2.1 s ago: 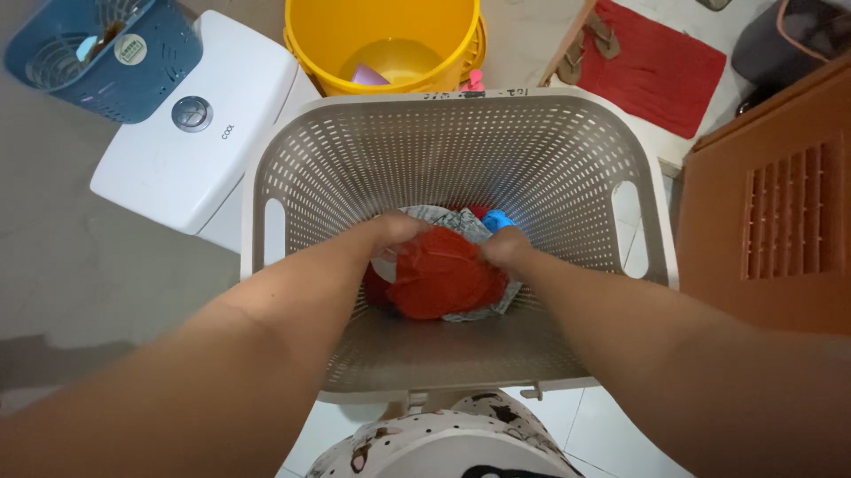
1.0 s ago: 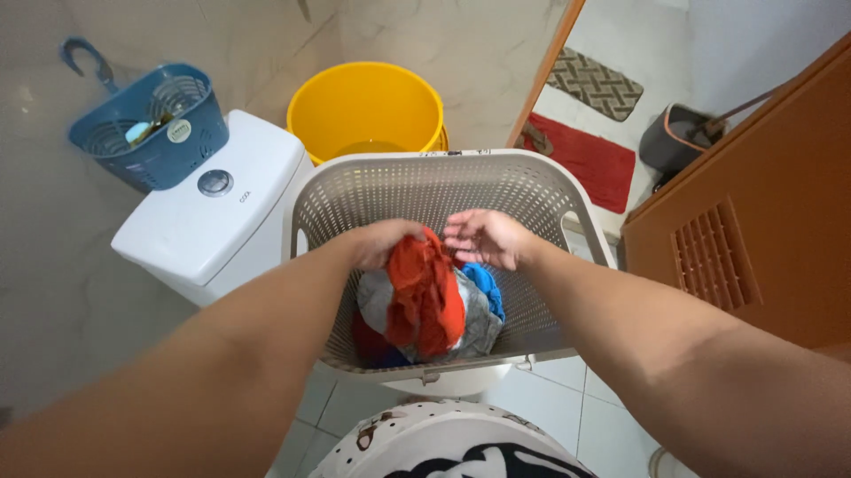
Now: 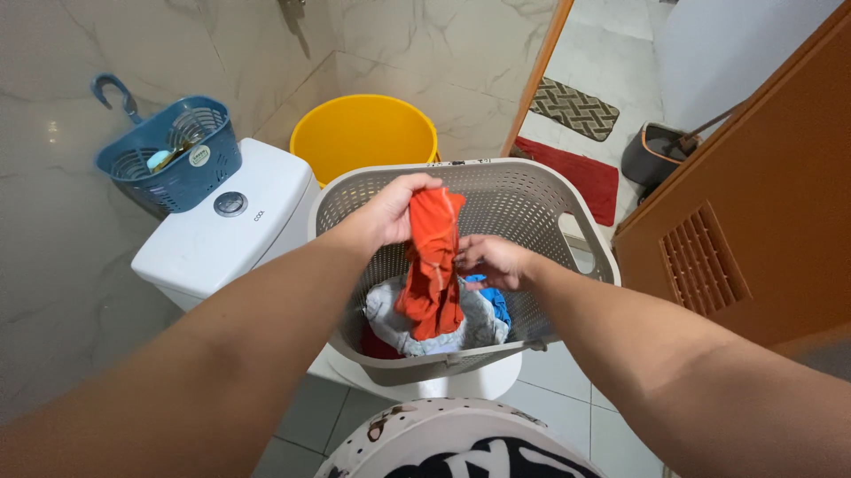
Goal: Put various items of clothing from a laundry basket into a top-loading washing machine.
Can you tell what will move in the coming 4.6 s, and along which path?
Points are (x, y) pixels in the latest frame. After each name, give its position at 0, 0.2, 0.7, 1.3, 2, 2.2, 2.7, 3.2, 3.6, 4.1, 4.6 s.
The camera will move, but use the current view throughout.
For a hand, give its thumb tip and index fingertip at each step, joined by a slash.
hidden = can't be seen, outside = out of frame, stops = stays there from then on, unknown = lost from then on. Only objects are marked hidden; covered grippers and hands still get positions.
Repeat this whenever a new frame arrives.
orange garment: (432, 263) (438, 258) (430, 270) (446, 274) (448, 258) (443, 251) (440, 253) (454, 214) (457, 205) (411, 194) (347, 177)
left hand: (437, 183)/(451, 195) (432, 168)/(445, 172) (428, 197)/(441, 194) (431, 262)/(429, 275) (441, 267)/(437, 265) (399, 246)/(401, 248) (393, 170)/(433, 192) (406, 104)/(475, 129) (387, 131)/(420, 149) (356, 169)/(400, 182) (259, 146)/(320, 136)
right hand: (463, 264)/(446, 252) (451, 253)/(454, 256) (453, 227)/(449, 229) (488, 171)/(459, 182) (507, 149)/(480, 167) (515, 168)/(507, 169) (477, 203)/(452, 218) (463, 239)/(464, 224) (498, 205)/(481, 209) (453, 158)/(417, 160) (416, 139)/(361, 166)

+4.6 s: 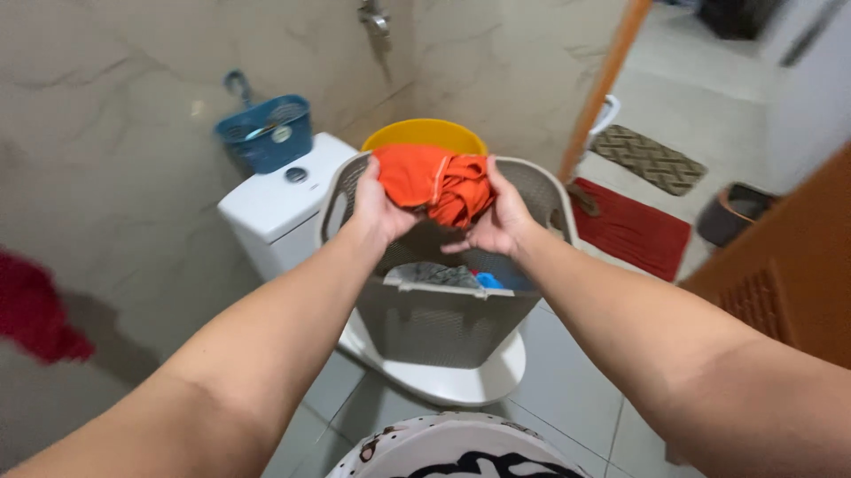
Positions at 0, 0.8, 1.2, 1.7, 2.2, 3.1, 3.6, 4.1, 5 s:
orange garment: (433, 185) (176, 269) outside outside hidden hidden outside outside outside
left hand: (371, 156)/(417, 153) (26, 289)/(101, 237) outside outside unknown
right hand: (494, 154)/(446, 177) (237, 188)/(185, 207) (48, 322)/outside outside outside outside outside outside outside

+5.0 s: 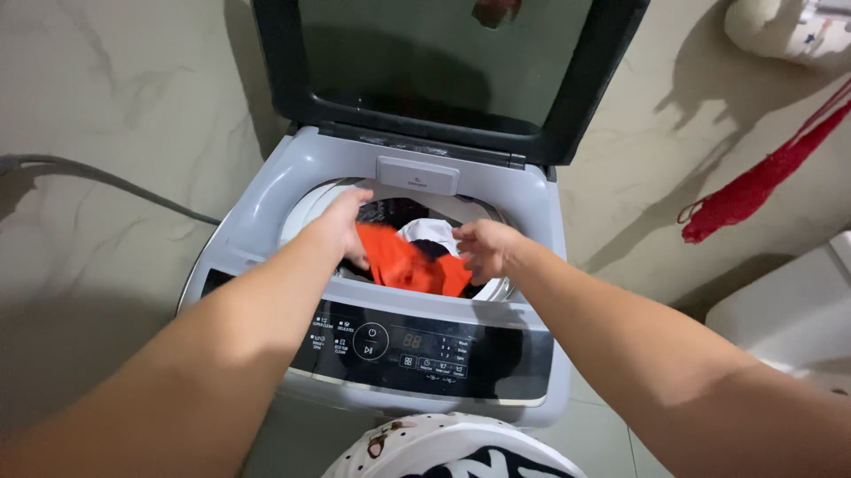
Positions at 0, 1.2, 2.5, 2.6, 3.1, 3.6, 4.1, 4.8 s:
orange garment: (410, 263) (404, 267) (413, 274) (417, 274) (428, 263) (428, 259) (419, 261) (425, 247)
left hand: (372, 193)/(365, 217) (353, 212)/(362, 218) (406, 279)/(399, 276) (412, 279)/(406, 274) (419, 287)/(414, 250) (419, 289)/(413, 246) (412, 292)/(406, 245) (416, 279)/(412, 230)
right hand: (453, 231)/(452, 242) (468, 245)/(464, 245) (432, 286)/(427, 279) (433, 289)/(426, 270) (433, 292)/(436, 255) (431, 292)/(439, 255) (425, 303)/(431, 259) (428, 296)/(437, 256)

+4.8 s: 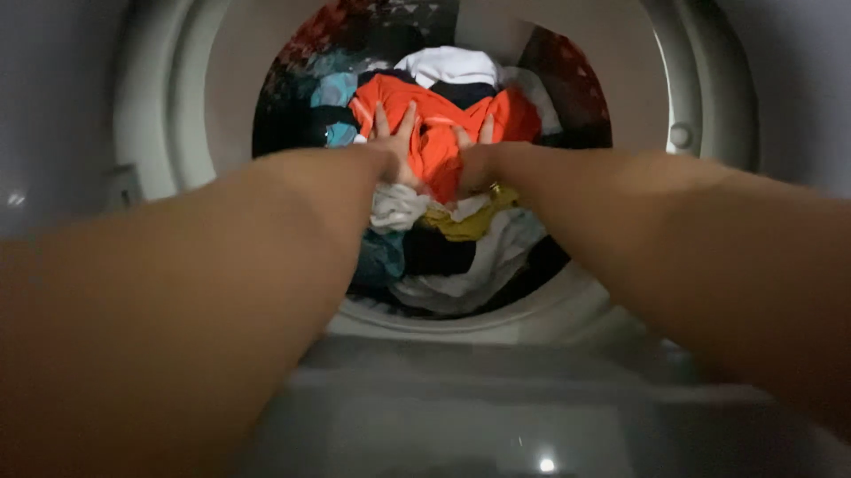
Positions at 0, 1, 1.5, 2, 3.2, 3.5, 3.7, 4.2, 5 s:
orange garment: (436, 130) (484, 171) (484, 171) (484, 171) hidden hidden hidden hidden hidden
left hand: (428, 193)/(407, 101) (445, 188)/(413, 103) (521, 166)/(486, 31) outside unknown
right hand: (451, 223)/(461, 142) (481, 203)/(500, 97) (570, 222)/(588, 76) outside unknown

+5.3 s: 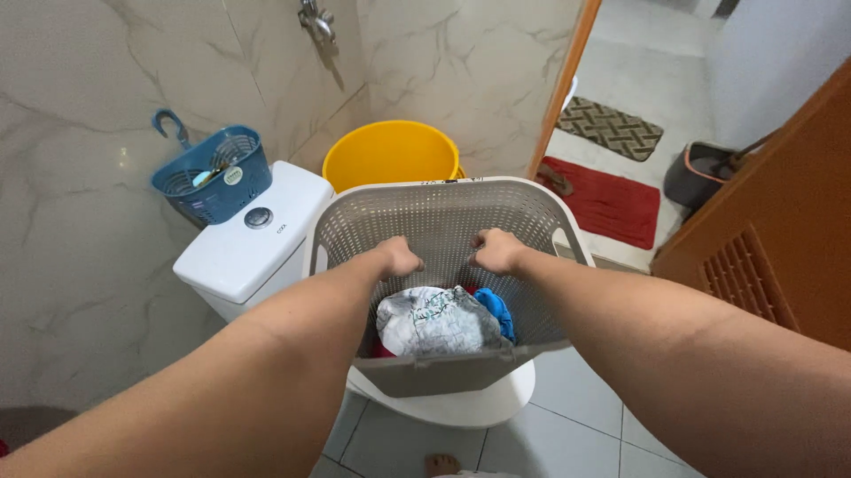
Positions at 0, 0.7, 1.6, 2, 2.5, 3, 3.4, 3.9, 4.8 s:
gray patterned shorts with teal trim: (448, 324) (448, 324) (450, 299) (447, 300) (452, 305) (450, 299) (445, 259) (448, 231) (428, 245)
left hand: (423, 266)/(409, 259) (430, 265)/(416, 266) (438, 280)/(420, 262) (433, 280)/(414, 266) (438, 288)/(416, 278) (441, 281)/(435, 287) (441, 227)/(440, 239) (441, 192)/(457, 213) (400, 190)/(402, 194)
right hand: (470, 262)/(475, 246) (470, 257)/(474, 250) (465, 272)/(467, 269) (462, 277)/(465, 274) (457, 268)/(460, 274) (441, 259)/(460, 273) (440, 221)/(470, 224) (457, 227)/(449, 236) (516, 176)/(511, 185)

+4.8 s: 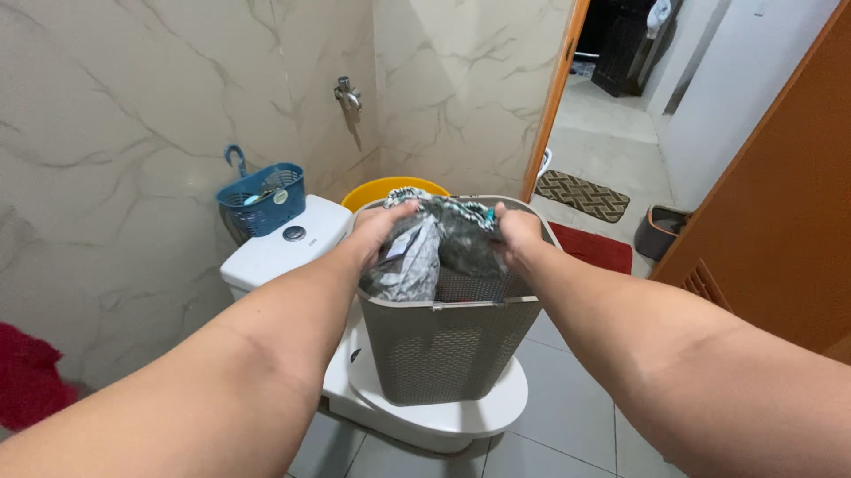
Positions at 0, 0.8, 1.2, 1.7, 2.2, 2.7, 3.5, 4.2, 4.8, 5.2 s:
gray patterned shorts with teal trim: (433, 239) (295, 202) (257, 276) (202, 388) outside outside outside outside outside outside
left hand: (415, 202)/(416, 210) (215, 168)/(231, 164) (186, 277)/(184, 245) (105, 386)/(128, 389) outside outside unknown
right hand: (498, 203)/(495, 211) (363, 173)/(367, 172) (320, 221)/(315, 217) (251, 317)/(249, 327) outside/(132, 425) outside outside outside outside outside

